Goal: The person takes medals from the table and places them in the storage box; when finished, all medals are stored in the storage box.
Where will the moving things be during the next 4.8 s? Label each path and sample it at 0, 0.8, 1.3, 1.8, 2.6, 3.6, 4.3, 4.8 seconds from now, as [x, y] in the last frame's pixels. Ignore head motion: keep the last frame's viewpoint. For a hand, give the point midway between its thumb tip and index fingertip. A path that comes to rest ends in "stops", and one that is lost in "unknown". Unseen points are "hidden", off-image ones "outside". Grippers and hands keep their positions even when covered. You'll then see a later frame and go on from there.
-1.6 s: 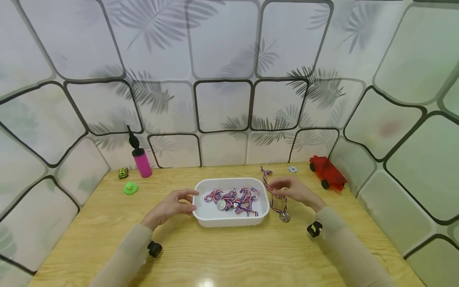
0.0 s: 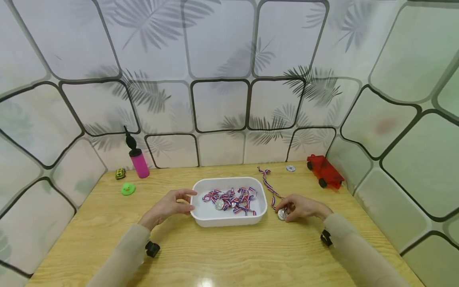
silver medal with red, white and blue ribbon: [282, 214] [280, 199] [283, 181] [282, 166] [275, 146] [262, 135] [251, 137] [234, 154]
right hand: [280, 216] [279, 199] [281, 181] [282, 165] [275, 146] [261, 135] [250, 137] [233, 155]

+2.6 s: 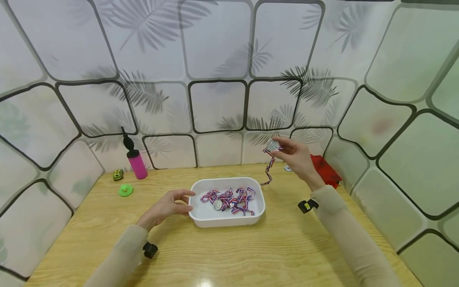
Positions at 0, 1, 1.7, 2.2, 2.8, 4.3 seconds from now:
silver medal with red, white and blue ribbon: [273, 146] [260, 135] [248, 137] [231, 154] [219, 174] [226, 205]
right hand: [272, 146] [259, 135] [247, 137] [231, 155] [218, 175] [224, 207]

